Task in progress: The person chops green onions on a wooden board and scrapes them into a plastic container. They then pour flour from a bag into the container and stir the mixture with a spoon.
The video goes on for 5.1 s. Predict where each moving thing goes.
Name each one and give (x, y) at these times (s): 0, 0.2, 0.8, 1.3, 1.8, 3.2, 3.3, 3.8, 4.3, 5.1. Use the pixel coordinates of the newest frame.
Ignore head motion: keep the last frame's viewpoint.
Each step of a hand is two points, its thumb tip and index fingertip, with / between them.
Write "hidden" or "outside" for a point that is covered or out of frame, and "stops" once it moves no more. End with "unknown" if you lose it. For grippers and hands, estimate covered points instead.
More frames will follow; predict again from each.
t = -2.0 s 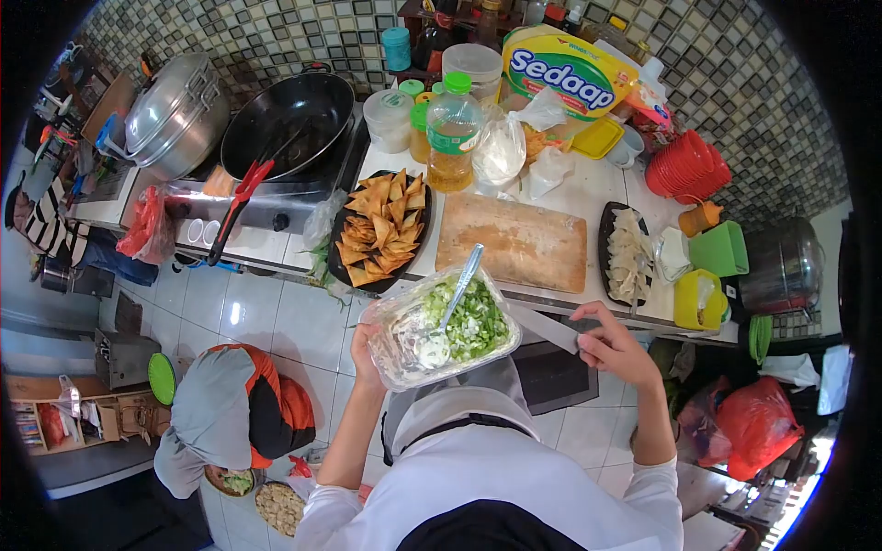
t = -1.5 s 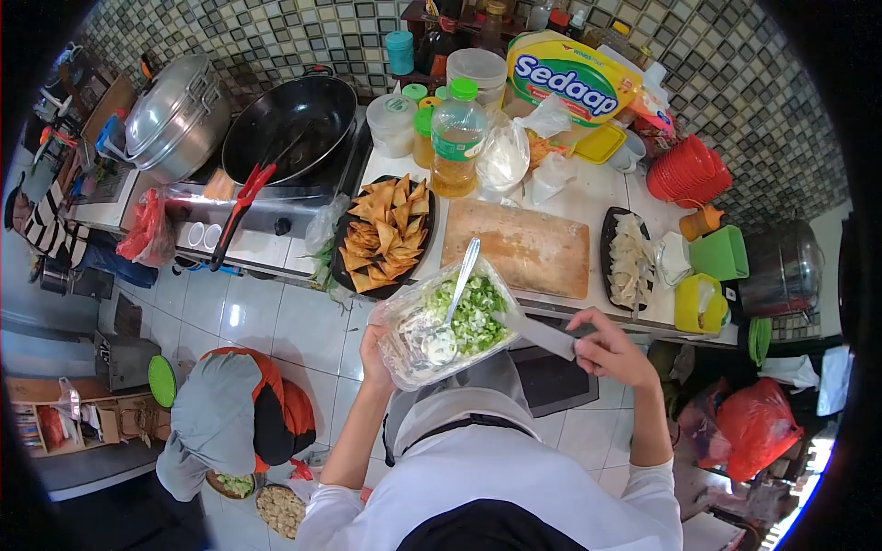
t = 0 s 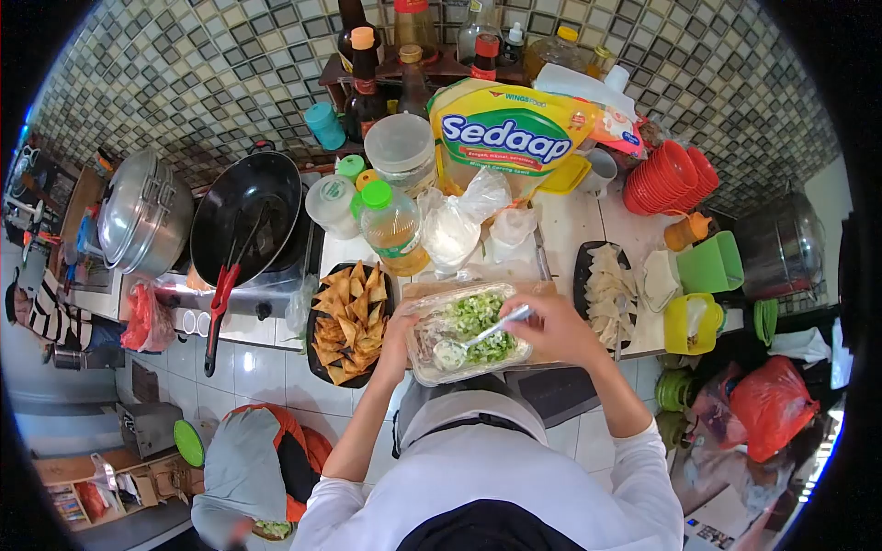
clear rectangular plastic container: (467, 332) (468, 331) (463, 330) (465, 329) (463, 326) (470, 312) (466, 310) (467, 323) stops
metal spoon: (482, 335) (491, 348) (514, 341) (513, 354) (527, 338) (477, 306) (486, 325) (480, 305) (481, 306) (490, 309)
left hand: (414, 317)/(428, 305) (411, 301)/(431, 299) (406, 292)/(429, 291) (409, 291)/(426, 296) (400, 282)/(425, 283) (418, 258)/(447, 256) (413, 253)/(445, 253) (432, 253)/(461, 260) (434, 255)/(463, 266) (426, 251)/(455, 260)
right hand: (507, 326)/(507, 319) (521, 348)/(521, 339) (553, 353)/(553, 348) (555, 364)/(542, 356) (564, 346)/(562, 342) (511, 327)/(484, 302) (515, 345)/(485, 320) (512, 324)/(482, 303) (511, 324)/(478, 303) (534, 345)/(505, 321)

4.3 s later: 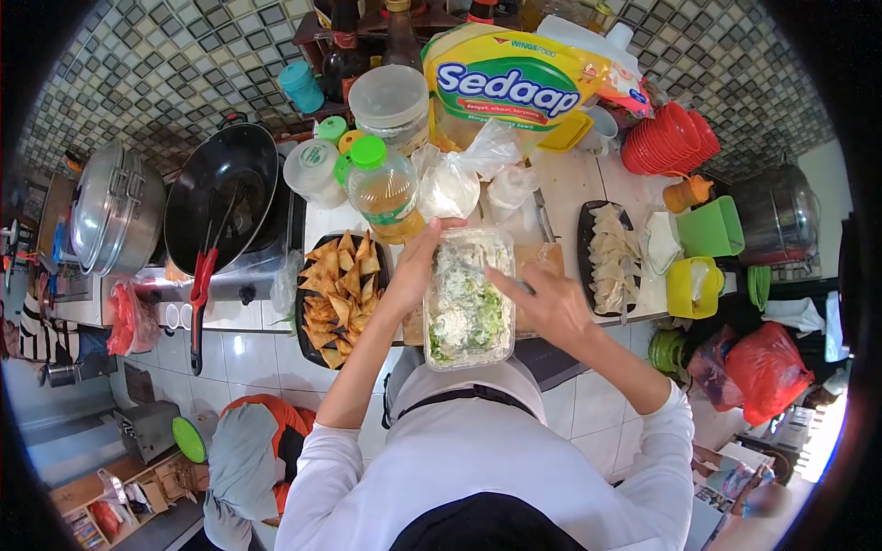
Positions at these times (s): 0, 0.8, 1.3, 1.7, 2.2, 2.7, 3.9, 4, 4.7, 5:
clear rectangular plastic container: (469, 299) (467, 296) (467, 293) (468, 294) (467, 290) (469, 285) stops
metal spoon: (487, 273) (497, 276) (486, 286) (494, 275) (488, 305) (504, 305) (522, 314) (526, 319) (530, 309) (529, 310)
left hand: (434, 219)/(464, 230) (424, 215)/(454, 223) (417, 212)/(447, 219) (423, 217)/(449, 225) (421, 213)/(452, 223) (421, 211)/(445, 219) (417, 225)/(439, 222) (419, 223)/(440, 221) (409, 221)/(431, 218) (411, 222)/(432, 221)
right hand: (523, 292)/(488, 270) (547, 314)/(517, 289) (530, 308)/(502, 281) (544, 310)/(515, 281) (531, 332)/(502, 310) (544, 342)/(528, 309) (565, 345)/(544, 317) (564, 338)/(543, 310) (568, 318)/(559, 309) (561, 316)/(552, 307)

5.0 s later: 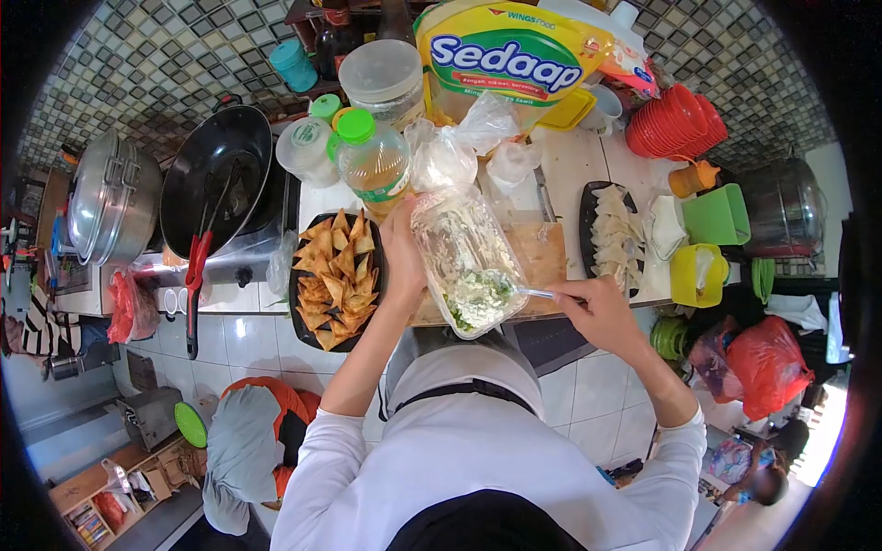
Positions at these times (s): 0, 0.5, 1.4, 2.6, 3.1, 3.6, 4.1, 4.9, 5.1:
metal spoon: (528, 292) (516, 294) (505, 307) (494, 295) (496, 315) (500, 314) (523, 291) (499, 288) (504, 281)
right hand: (561, 299)/(552, 290) (563, 320)/(538, 297) (564, 331)/(535, 312) (533, 307)/(535, 309) (522, 329)/(523, 323) (544, 332)/(537, 324) (554, 294)/(562, 297) (557, 308)/(536, 296) (562, 306)/(542, 295)

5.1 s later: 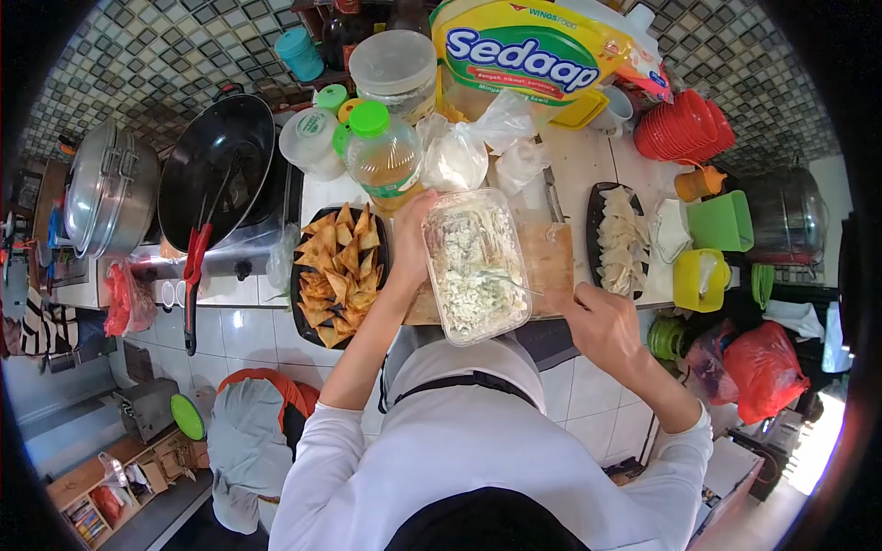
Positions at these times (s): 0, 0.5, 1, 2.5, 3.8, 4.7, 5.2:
metal spoon: (517, 284) (509, 309) (498, 255) (520, 295) (514, 289) stops
clear plastic bag of flour: (455, 157) (455, 157) (455, 157) (455, 157) (456, 165) (604, 217) (550, 365)
left hand: (423, 194)/(448, 196) (426, 192)/(448, 195) (435, 199)/(456, 202) (430, 194)/(454, 199) (431, 265)/(420, 239) (484, 288)/(450, 235) (547, 435)/(558, 349)
right hand: (572, 310)/(553, 299) (530, 313)/(528, 310) (548, 287)/(527, 266) (573, 338)/(547, 309) (477, 157)/(478, 135) (676, 194)/(685, 184) (570, 346)/(581, 339)

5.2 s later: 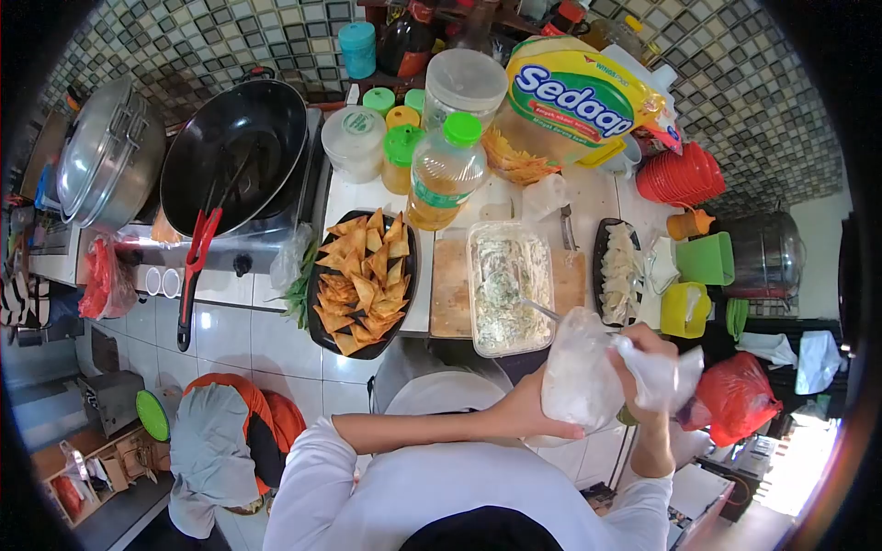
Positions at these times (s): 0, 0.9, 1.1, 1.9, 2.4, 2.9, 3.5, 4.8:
clear plastic bag of flour: (584, 372) (557, 387) (561, 389) (568, 395) (555, 392) (554, 391) (565, 400) (550, 397)
left hand: (580, 436)/(582, 361) (559, 420)/(565, 384) (564, 420)/(569, 385) (571, 421)/(577, 390) unknown
right hand: (606, 354)/(615, 348) (563, 336)/(568, 334) (574, 334)/(577, 332) (575, 342)/(579, 334) (552, 337)/(555, 328) (550, 337)/(551, 328) (567, 345)/(573, 337) (552, 347)/(557, 336)

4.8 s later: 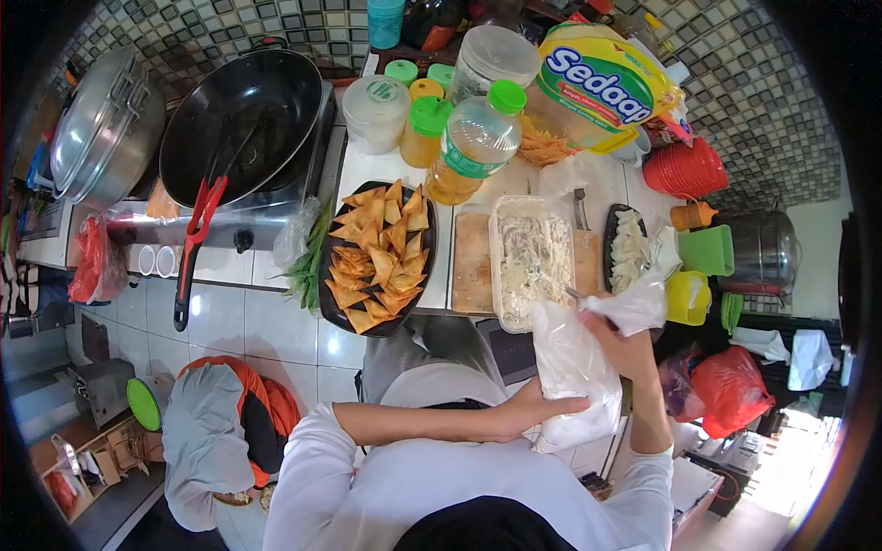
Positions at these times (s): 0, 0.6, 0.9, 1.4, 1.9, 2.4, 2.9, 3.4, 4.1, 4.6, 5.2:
kitchen knife: (580, 209) (580, 209) (580, 209) (580, 209) (580, 208) (580, 207) (601, 187) (632, 215) (610, 222) (610, 227) (607, 303)
clear plastic bag of flour: (576, 373) (627, 304) (648, 158) (575, 130) (548, 154) (529, 155) stops
left hand: (586, 402)/(586, 369) (595, 386)/(612, 273) (623, 222)/(631, 126) (567, 180)/(556, 112) (557, 180)/(517, 101) (540, 281)/(545, 251) (489, 297)/(496, 287) (495, 258)/(489, 236) (497, 253)/(490, 236) (501, 254)/(494, 232) (506, 247)/(498, 224)
right hand: (579, 323)/(583, 312) (681, 302)/(678, 295) (699, 156)/(691, 151) (616, 119)/(610, 112) (557, 140)/(554, 135) (587, 211)/(599, 213) (603, 212)/(607, 217) (657, 244)/(656, 244) (627, 251)/(628, 247) (629, 260)/(629, 256) (639, 334)/(646, 316)

